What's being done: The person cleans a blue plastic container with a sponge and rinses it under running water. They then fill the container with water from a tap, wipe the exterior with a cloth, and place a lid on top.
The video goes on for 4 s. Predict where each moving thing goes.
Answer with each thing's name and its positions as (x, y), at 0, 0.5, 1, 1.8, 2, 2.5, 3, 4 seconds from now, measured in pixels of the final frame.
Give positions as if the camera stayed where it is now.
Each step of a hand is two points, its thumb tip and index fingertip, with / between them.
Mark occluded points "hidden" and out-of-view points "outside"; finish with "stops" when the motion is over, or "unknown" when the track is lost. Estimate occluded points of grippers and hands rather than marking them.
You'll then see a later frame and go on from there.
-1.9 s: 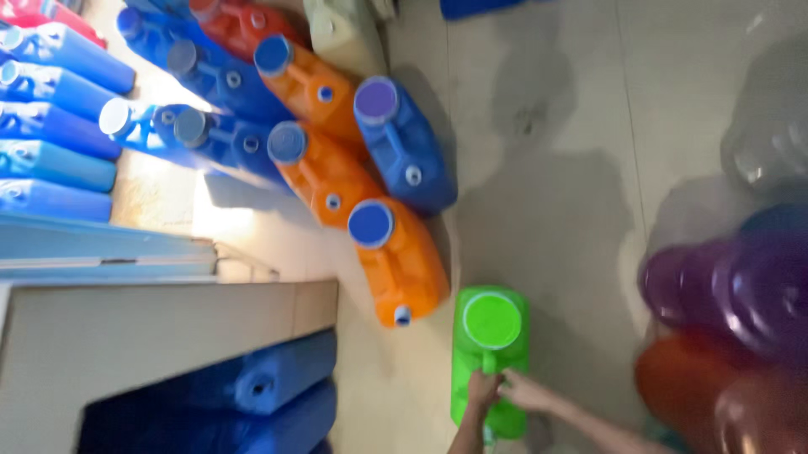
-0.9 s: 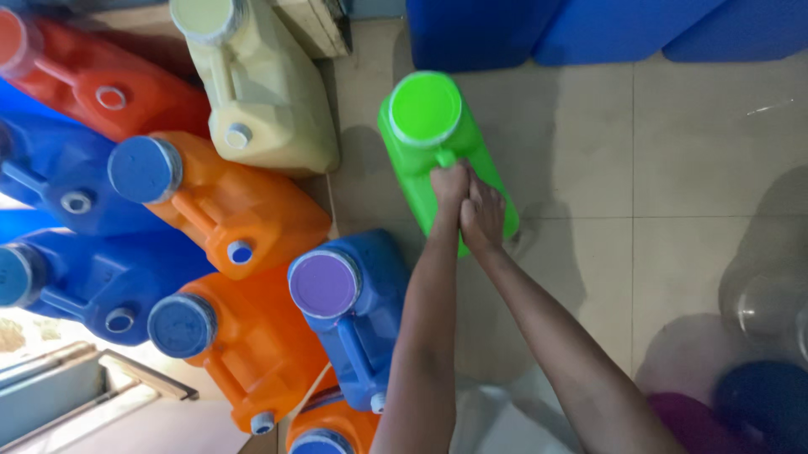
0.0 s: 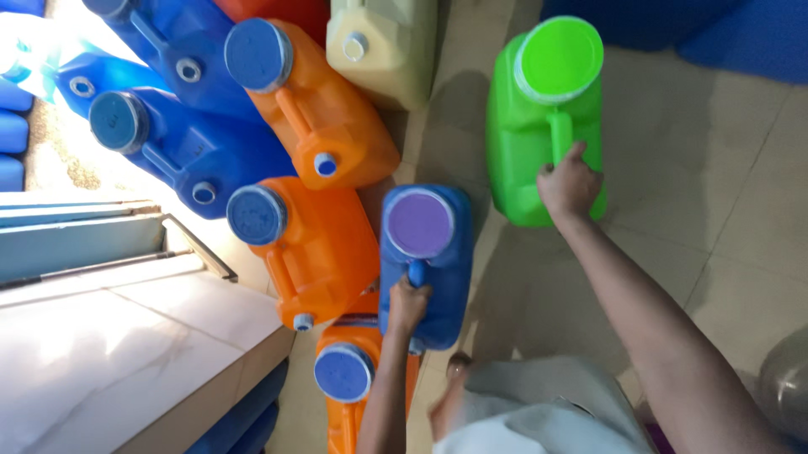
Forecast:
green jug with green lid: (547, 124) (554, 142) (554, 131) (544, 187) (544, 187) (544, 187) (544, 187) hidden
blue jug with purple lid: (424, 265) (430, 248) (440, 145) (436, 193) (436, 193) (436, 193) (436, 193) hidden
orange jug with blue lid: (357, 388) (357, 388) (357, 388) (365, 401) (378, 416) (392, 369) (404, 313) hidden
left hand: (425, 287)/(422, 285) (436, 254)/(433, 261) (446, 155)/(425, 150) (384, 409)/(376, 397) (397, 426)/(390, 413) (414, 375)/(399, 356) (416, 309)/(373, 285) outside
right hand: (550, 166)/(577, 150) (563, 187)/(585, 184) (557, 162)/(583, 158) (356, 363)/(361, 324) (402, 379)/(432, 349) (392, 314)/(438, 280) (534, 367)/(544, 346) outside

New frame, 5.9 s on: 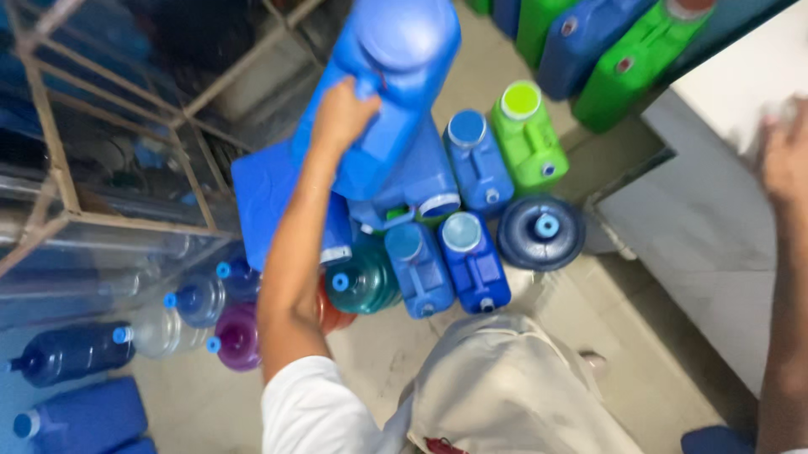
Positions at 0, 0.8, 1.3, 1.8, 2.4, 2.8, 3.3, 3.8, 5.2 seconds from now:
blue plastic water container: (376, 95) hidden outside outside outside outside outside outside outside
round blue container lid: (401, 28) hidden outside outside outside outside outside outside outside
right hand: (770, 124)/(794, 101) outside outside outside outside outside outside outside outside

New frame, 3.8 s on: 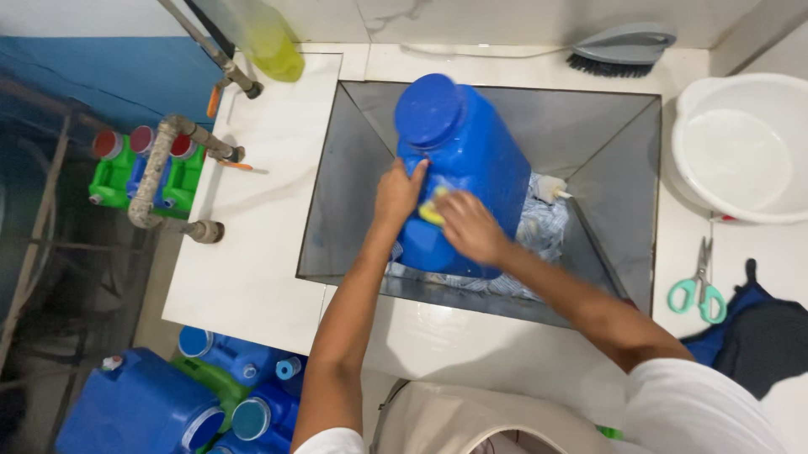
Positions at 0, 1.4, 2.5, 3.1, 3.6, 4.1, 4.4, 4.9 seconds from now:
blue plastic water container: (461, 180) (472, 192) (456, 209) (437, 193) (451, 195) (471, 183) (478, 187) (482, 184)
round blue container lid: (428, 110) (501, 161) (366, 212) (351, 207) (398, 227) (390, 158) (406, 137) (425, 104)
yellow sponge: (433, 208) hidden (508, 132) (518, 148) (498, 183) (559, 168) (719, 140) (719, 140)
scissors with teal handles: (698, 285) (698, 285) (698, 285) (698, 285) (698, 285) (698, 285) (698, 285) (656, 277)
left hand: (426, 162)/(404, 170) (440, 149)/(433, 149) (460, 207)/(447, 189) (422, 149)/(407, 147) (421, 136)/(401, 141) (485, 135)/(465, 130) (489, 134)/(482, 137) (486, 131)/(441, 130)
right hand: (442, 231)/(437, 211) (535, 156)/(524, 165) (511, 141)/(499, 141) (514, 153)/(508, 158) (490, 187)/(493, 184) (582, 182)/(580, 179) (703, 212)/(714, 212) (641, 265)/(643, 262)

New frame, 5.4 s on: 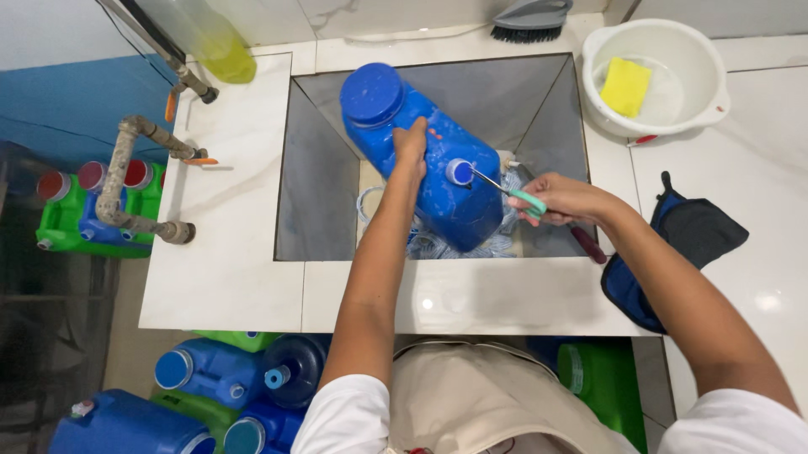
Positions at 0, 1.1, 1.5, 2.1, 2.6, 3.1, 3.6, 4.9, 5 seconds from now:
blue plastic water container: (429, 164) (437, 170) (436, 167) (425, 164) (424, 162) (421, 165) (434, 162) (453, 175) (451, 174)
round blue container lid: (371, 93) (386, 124) (381, 125) (364, 117) (361, 118) (356, 123) (385, 103) (502, 130) (501, 126)
scissors with teal handles: (511, 193) (533, 145) (515, 145) (530, 129) (523, 119) (511, 121) (475, 90) hidden hidden
left hand: (428, 110)/(431, 114) (466, 118)/(451, 120) (456, 114)/(449, 120) (431, 100)/(429, 106) (428, 102)/(430, 107) (421, 109)/(423, 111) (446, 109)/(441, 106) (189, 75)/(166, 83) (174, 72)/(164, 90)
right hand: (510, 201)/(529, 217) (522, 156)/(537, 147) (517, 156)/(525, 143) (504, 145)/(518, 135) (503, 138)/(512, 128) (492, 136)/(500, 127) (484, 109)/(490, 88) (466, 103)/(484, 90) (464, 103)/(482, 92)

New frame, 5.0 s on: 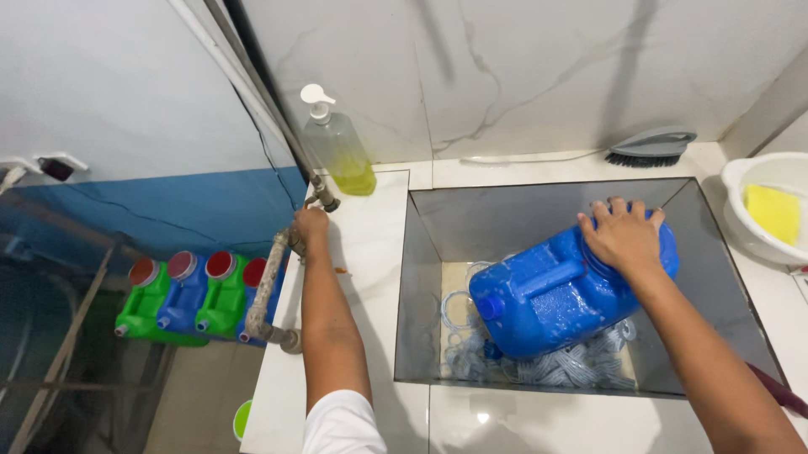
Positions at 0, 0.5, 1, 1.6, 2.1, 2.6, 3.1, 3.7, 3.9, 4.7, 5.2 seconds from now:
blue plastic water container: (566, 288) (552, 288) (523, 284) (533, 268) (548, 270) (516, 280) (515, 285) (554, 278) (560, 282) (558, 279) (558, 299)
round blue container lid: (624, 242) (594, 233) (497, 213) (554, 198) (605, 203) (480, 213) (494, 223) (597, 207) (613, 234) (612, 236) (505, 178)
left hand: (306, 186)/(292, 200) (335, 191)/(315, 187) (498, 262)/(477, 260) (517, 223)/(499, 203) (530, 226)/(532, 204) (477, 254)/(460, 255) (478, 264)/(461, 257) (552, 255)/(542, 235) (548, 263)/(537, 249) (547, 259)/(537, 250) (542, 289)/(540, 277)
right hand: (582, 219)/(596, 208) (557, 210)/(570, 207) (492, 179)/(488, 182) (495, 180)/(489, 185) (494, 180)/(489, 187) (497, 193)/(498, 203) (481, 190)/(473, 191) (550, 226)/(562, 185) (563, 250)/(565, 247) (603, 277)/(568, 224) (517, 176)/(513, 158)

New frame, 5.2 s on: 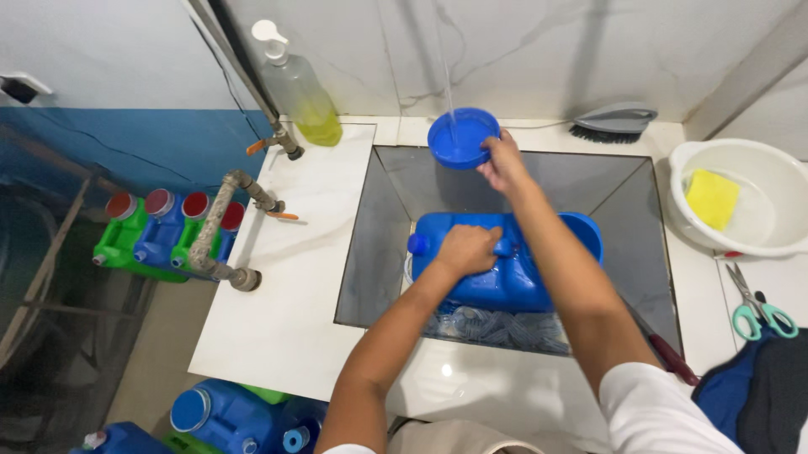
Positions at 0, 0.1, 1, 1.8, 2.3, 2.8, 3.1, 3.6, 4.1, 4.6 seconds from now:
blue plastic water container: (505, 262) (508, 263) (473, 243) (494, 245) (504, 254) (485, 250) (473, 247) (502, 245) (492, 250) (416, 129)
round blue container lid: (463, 137) (436, 156) (380, 182) (317, 233) stops
left hand: (492, 252)/(492, 240) (495, 259)/(493, 244) (458, 212)/(444, 201) (437, 185)/(432, 177) (252, 130)/(247, 125) (476, 223)/(454, 219) (445, 222)/(433, 221) (502, 205)/(486, 185) (455, 224)/(458, 224) (351, 242)/(376, 238)
right hand: (480, 137)/(480, 118) (455, 144)/(456, 117) (382, 179)/(382, 182) (503, 164)/(509, 153) (542, 185)/(546, 172) (462, 137)/(459, 139) (467, 152)/(460, 153) (463, 136)/(458, 143) (470, 216)/(466, 180) outside

